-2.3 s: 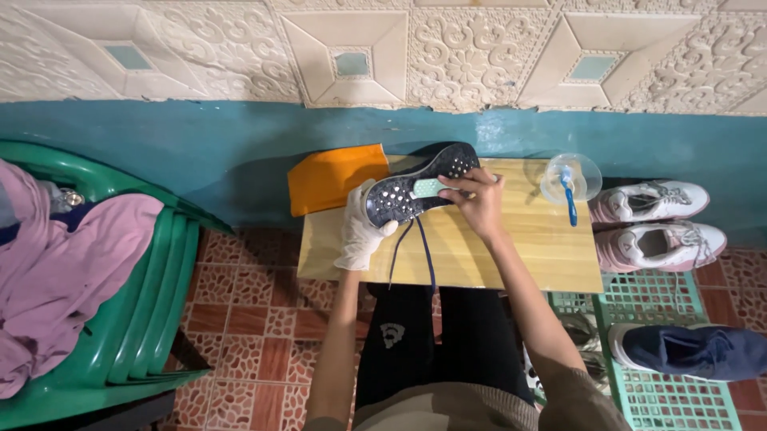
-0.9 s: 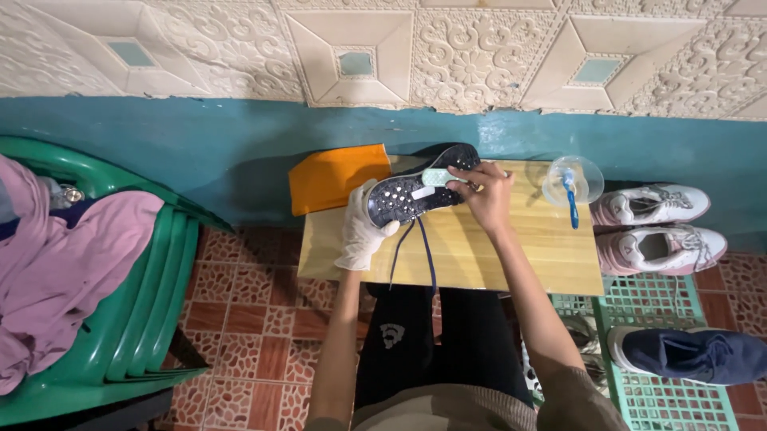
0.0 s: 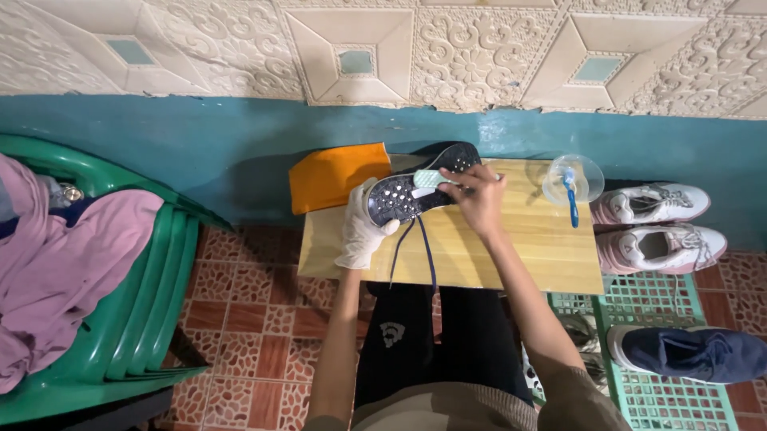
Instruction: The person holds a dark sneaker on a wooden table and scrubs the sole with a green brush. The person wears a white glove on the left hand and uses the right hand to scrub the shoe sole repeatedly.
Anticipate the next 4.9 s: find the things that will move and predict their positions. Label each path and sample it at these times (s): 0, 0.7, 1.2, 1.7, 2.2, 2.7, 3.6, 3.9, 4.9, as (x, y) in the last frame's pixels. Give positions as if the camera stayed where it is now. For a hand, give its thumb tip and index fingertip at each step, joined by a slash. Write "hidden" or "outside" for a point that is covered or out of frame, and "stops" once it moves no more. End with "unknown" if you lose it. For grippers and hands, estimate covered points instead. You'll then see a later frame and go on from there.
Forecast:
green scrub brush: (430, 178) (445, 180) (447, 180) (443, 184) (433, 188) (430, 194) (434, 191) (432, 191) (452, 178)
right hand: (439, 188)/(441, 174) (451, 190)/(456, 176) (454, 189)/(459, 176) (449, 193)/(454, 180) (442, 195)/(446, 183) (439, 202)/(440, 189) (442, 200)/(445, 188) (442, 198)/(445, 185) (458, 187)/(465, 175)

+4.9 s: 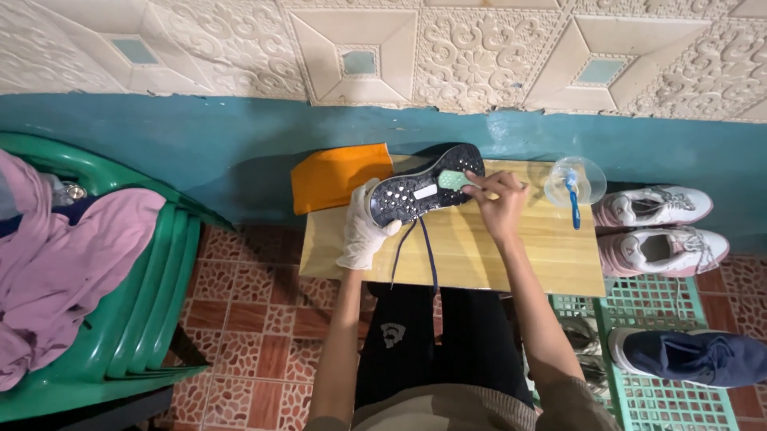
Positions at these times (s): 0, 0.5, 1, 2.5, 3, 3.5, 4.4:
green scrub brush: (454, 180) (434, 181) (437, 172) (418, 181) (399, 191) (392, 197) (399, 199)
right hand: (460, 188)/(467, 177) (439, 191)/(445, 178) (444, 184)/(450, 172) (425, 194)/(431, 181) (408, 203)/(412, 191) stops

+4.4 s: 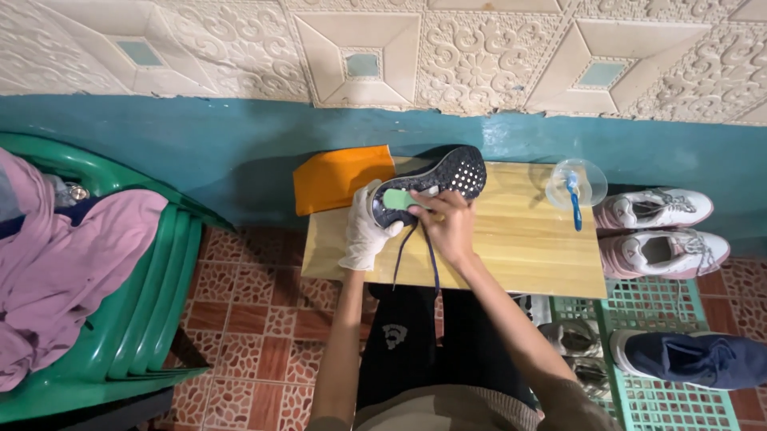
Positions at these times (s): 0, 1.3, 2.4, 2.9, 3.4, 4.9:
green scrub brush: (400, 200) (379, 209) (393, 207) (415, 213) (440, 197) (442, 197)
right hand: (408, 209)/(411, 197) (391, 217)/(395, 210) (404, 213)/(407, 204) (424, 222)/(427, 210) (445, 207)/(451, 195) (447, 208)/(454, 198)

